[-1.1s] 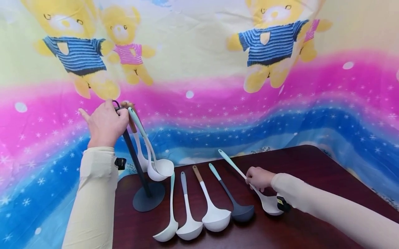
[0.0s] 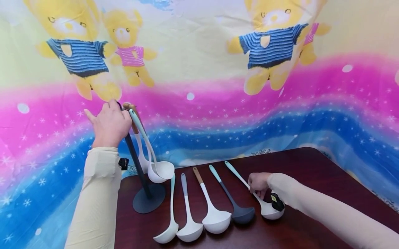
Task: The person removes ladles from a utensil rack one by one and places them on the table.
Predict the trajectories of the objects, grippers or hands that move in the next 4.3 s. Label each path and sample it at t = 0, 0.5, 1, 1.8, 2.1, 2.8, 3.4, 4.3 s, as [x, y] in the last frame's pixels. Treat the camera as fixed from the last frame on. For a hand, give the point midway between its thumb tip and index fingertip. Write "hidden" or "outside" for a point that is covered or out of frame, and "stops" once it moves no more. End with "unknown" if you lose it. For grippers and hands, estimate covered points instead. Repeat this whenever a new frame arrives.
white ladle with mint handle: [147, 147] [147, 147] [147, 147] [147, 147] [147, 147] [150, 147] [153, 148] [161, 151]
right hand: [254, 192] [253, 190] [251, 193] [216, 172] [179, 160] [152, 152] [155, 155] [162, 156]

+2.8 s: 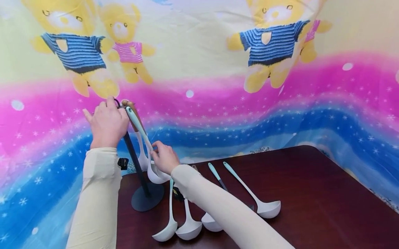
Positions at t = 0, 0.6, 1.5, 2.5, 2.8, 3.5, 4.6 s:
white ladle with mint handle: [149, 145] [152, 146] [160, 150] [238, 160] [254, 162] [268, 178] [264, 183]
left hand: [117, 103] [116, 102] [116, 102] [116, 101] [118, 101] [120, 110] [118, 110]
right hand: [151, 151] [154, 154] [161, 155] [238, 163] [254, 165] [269, 180] [267, 185]

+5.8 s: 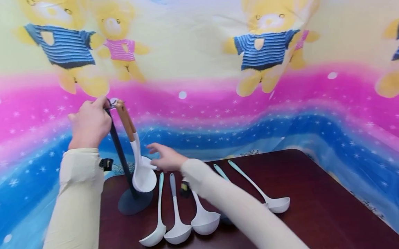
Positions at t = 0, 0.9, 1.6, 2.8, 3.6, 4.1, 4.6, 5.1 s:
large white ladle with wooden handle: [135, 147] [144, 149] [214, 147] [278, 172] [279, 181] stops
right hand: [150, 155] [142, 150] [209, 146] [272, 169] [278, 181] [277, 179] [248, 165] [192, 159]

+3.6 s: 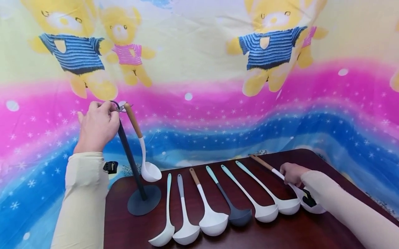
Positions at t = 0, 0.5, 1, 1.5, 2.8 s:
right hand: [287, 181] [286, 179] [256, 165] [198, 160] [147, 153]

